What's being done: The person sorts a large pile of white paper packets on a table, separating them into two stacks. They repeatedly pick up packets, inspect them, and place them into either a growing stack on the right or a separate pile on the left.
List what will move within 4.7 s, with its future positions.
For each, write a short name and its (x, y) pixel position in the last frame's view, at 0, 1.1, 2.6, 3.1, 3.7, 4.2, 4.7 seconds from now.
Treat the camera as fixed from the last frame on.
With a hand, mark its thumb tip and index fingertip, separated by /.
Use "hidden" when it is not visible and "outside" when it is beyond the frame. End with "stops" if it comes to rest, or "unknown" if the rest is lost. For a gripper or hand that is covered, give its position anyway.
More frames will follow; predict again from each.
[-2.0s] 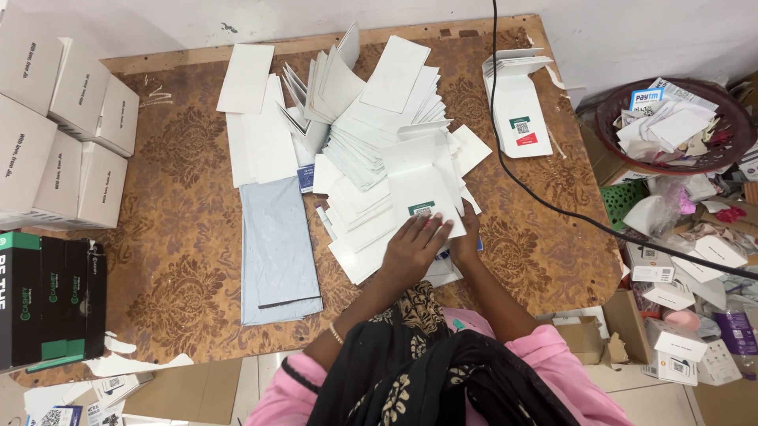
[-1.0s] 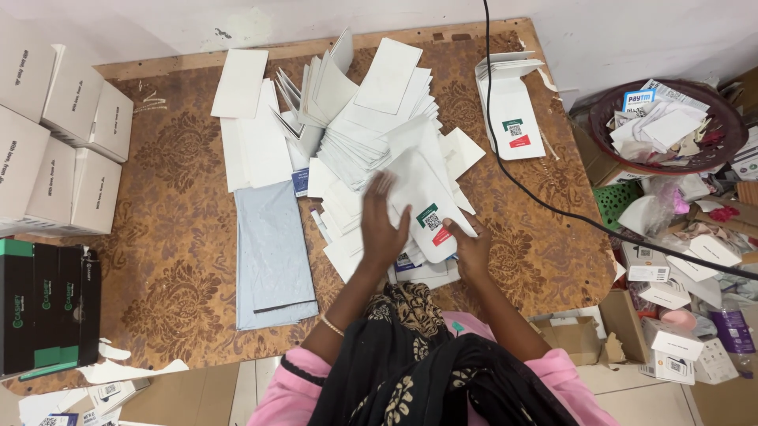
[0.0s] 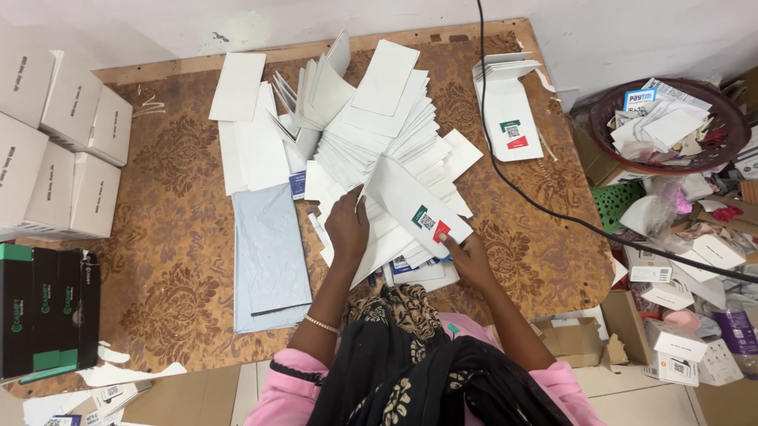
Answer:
bunch of folded white packets with QR sticker: (412, 208) (516, 132) (506, 118) stops
bunch of long flat white packets: hidden hidden (388, 204) (388, 204) (383, 203) (391, 197) (417, 207)
left hand: (361, 200)/(360, 188) (508, 199)/(487, 166) (396, 234)/(388, 206) (383, 230)/(381, 210) (370, 216)/(328, 187) (382, 243)/(337, 217) (419, 268)/(369, 242)
right hand: (440, 236)/(442, 222) (520, 173)/(508, 183) (421, 223)/(432, 197) (406, 227)/(408, 212) (396, 239)/(396, 219) (403, 228)/(407, 219) (411, 227)/(439, 221)

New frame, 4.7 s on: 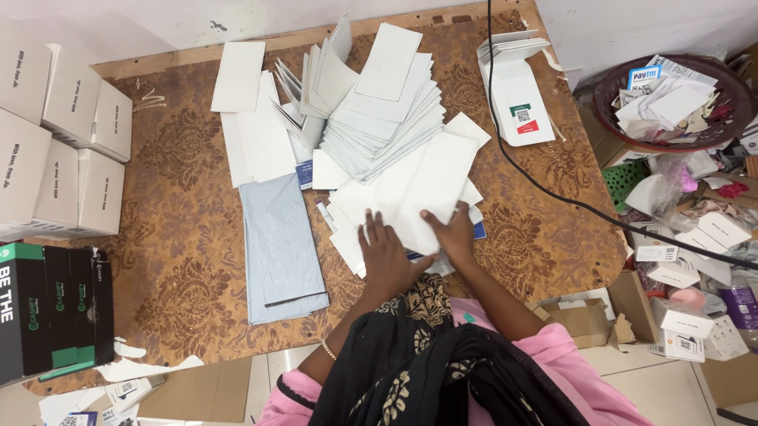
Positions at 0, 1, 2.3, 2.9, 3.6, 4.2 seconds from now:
bunch of long flat white packets: (431, 192) (410, 162) (541, 199) stops
bunch of long flat white packets: hidden hidden (398, 198) (400, 198) (429, 188) (441, 194)
left hand: (435, 253)/(383, 228) (402, 222)/(391, 199) (510, 252)/(516, 224) (414, 228)/(391, 193) (438, 233)/(395, 189) (433, 244)/(420, 214)
right hand: (424, 213)/(452, 205) (437, 214)/(443, 190) (528, 243)/(565, 224) (454, 231)/(459, 219) (433, 218)/(433, 205) (453, 240)/(460, 210)

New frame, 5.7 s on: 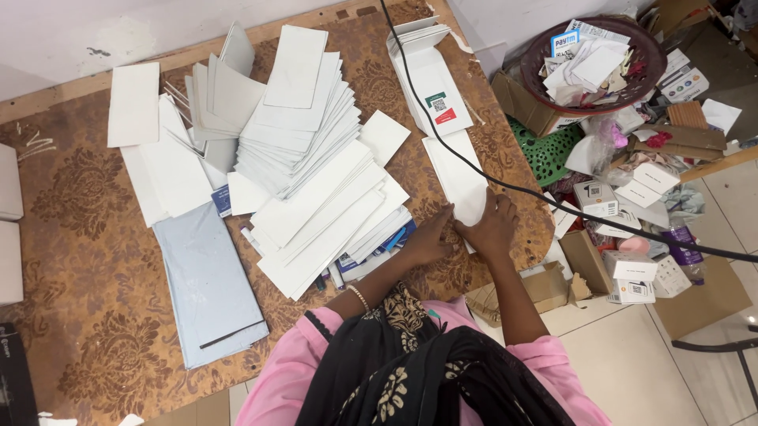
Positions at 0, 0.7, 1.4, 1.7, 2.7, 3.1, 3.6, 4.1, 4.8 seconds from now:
bunch of long flat white packets: (317, 201) (330, 193) (343, 201) (367, 207) (355, 198) (423, 212) (462, 195) (459, 188) (466, 195)
left hand: (452, 249)/(450, 203) (321, 216)/(271, 200) (355, 250)/(302, 225) (364, 256)/(331, 232) (357, 248)/(342, 221) (418, 244)/(407, 215) (462, 239)/(443, 201) (462, 242)/(446, 198) (367, 212)/(357, 191)
right hand: (457, 224)/(490, 190) (420, 225)/(436, 201) (346, 240)/(364, 221) (372, 234)/(384, 222) (388, 232)/(389, 206) (431, 231)/(449, 220) (462, 224)/(500, 200) (458, 223)/(488, 189) (404, 237)/(417, 209)

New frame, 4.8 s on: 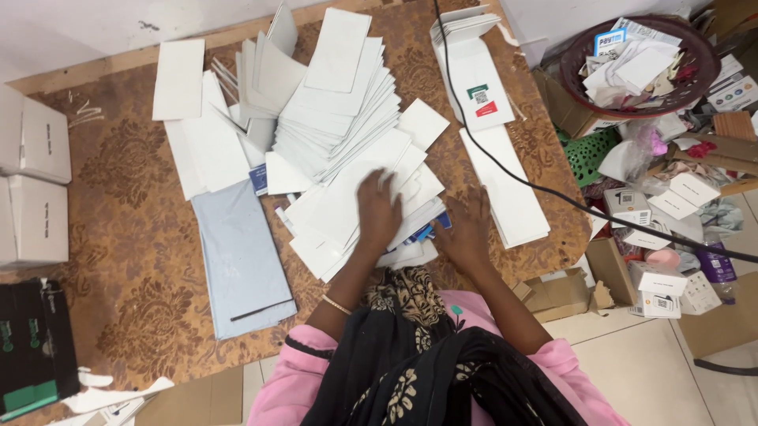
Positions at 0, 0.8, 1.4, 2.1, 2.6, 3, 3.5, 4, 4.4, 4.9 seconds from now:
bunch of long flat white packets: (353, 189) (376, 188) (386, 167) (380, 183) (395, 207) (394, 200) (390, 194) (459, 184) (502, 188) (503, 186)
left hand: (400, 196)/(392, 174) (387, 228)/(354, 198) (389, 222)/(337, 184) (375, 223)/(357, 197) (381, 223)/(361, 202) (379, 212)/(366, 201) (369, 214)/(358, 192) (455, 227)/(444, 207) (497, 234)/(483, 201) (487, 225)/(472, 179)
right hand: (435, 225)/(450, 198) (401, 226)/(408, 214) (394, 215)/(396, 195) (400, 221)/(398, 214) (392, 240)/(411, 223) (395, 233)/(400, 216) (396, 218)/(402, 198) (489, 218)/(491, 197) (526, 218)/(535, 197) (493, 220)/(536, 189)

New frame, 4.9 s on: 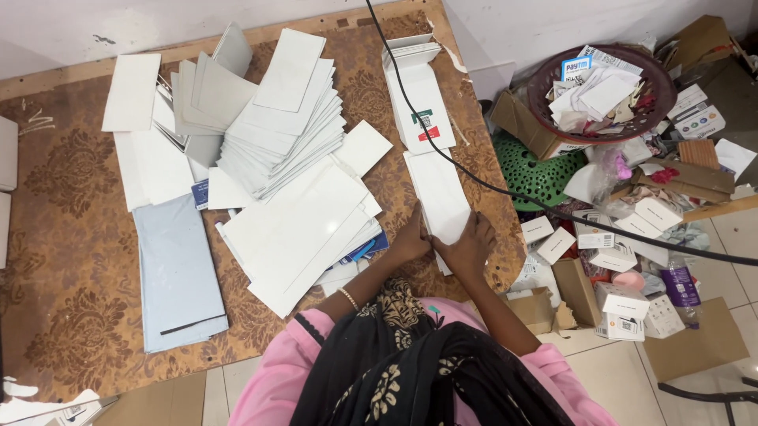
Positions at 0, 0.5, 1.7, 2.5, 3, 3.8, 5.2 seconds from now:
bunch of long flat white packets: (296, 228) (296, 228) (296, 228) (296, 228) (315, 221) (290, 192) (296, 187)
left hand: (428, 242)/(416, 197) (429, 241)/(416, 188) (429, 244)/(414, 196) (398, 265)/(401, 250) (325, 241)/(295, 204) (287, 205)/(270, 191) (290, 215)/(283, 195)
right hand: (431, 238)/(473, 209) (434, 230)/(472, 206) (422, 227)/(476, 197) (433, 249)/(484, 220) (339, 248)/(358, 227) (323, 230)/(348, 206) (308, 210)/(327, 181)

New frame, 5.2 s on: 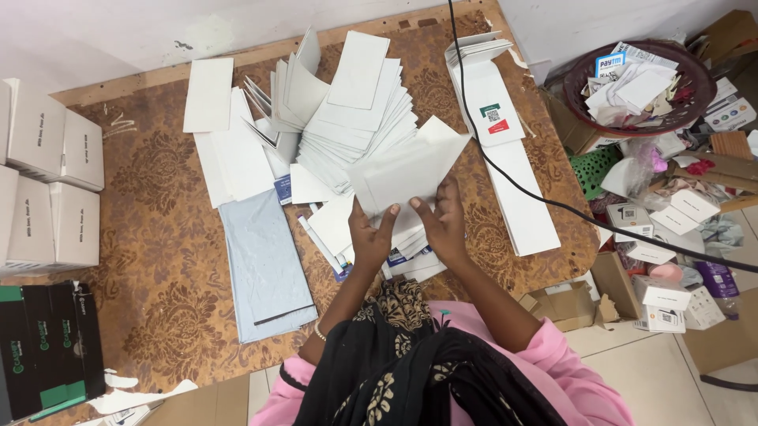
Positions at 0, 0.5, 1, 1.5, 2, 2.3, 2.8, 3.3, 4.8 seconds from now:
bunch of long flat white packets: (405, 178) (401, 168) (486, 214) (511, 194) (509, 193) (511, 192) (516, 189) (522, 194) (522, 194)
bunch of long flat white packets: hidden hidden (377, 210) (377, 210) (377, 210) (377, 210) (377, 210) (377, 210) (409, 198)
left hand: (395, 206)/(383, 187) (393, 208)/(381, 194) (483, 243)/(474, 223) (503, 239)/(485, 203) (501, 238)/(485, 201) (501, 234)/(484, 193) (504, 224)/(484, 180) (460, 205)/(464, 188) (398, 222)/(390, 212)
right hand: (412, 200)/(427, 173) (418, 202)/(427, 180) (497, 230)/(516, 218) (512, 232)/(547, 206) (509, 234)/(543, 203) (509, 232)/(547, 201) (506, 227)/(545, 198) (502, 224)/(535, 193) (419, 216)/(429, 193)

